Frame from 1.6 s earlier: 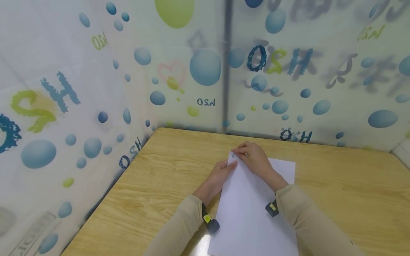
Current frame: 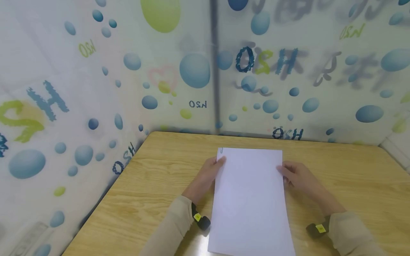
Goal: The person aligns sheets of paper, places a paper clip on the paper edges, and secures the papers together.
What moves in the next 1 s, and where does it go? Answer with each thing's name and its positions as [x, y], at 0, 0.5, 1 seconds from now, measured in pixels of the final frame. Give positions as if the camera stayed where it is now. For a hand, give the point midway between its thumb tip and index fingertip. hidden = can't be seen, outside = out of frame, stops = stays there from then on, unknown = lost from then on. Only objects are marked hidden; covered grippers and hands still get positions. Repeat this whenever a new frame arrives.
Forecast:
left hand: [223, 159] [217, 164] [217, 167]

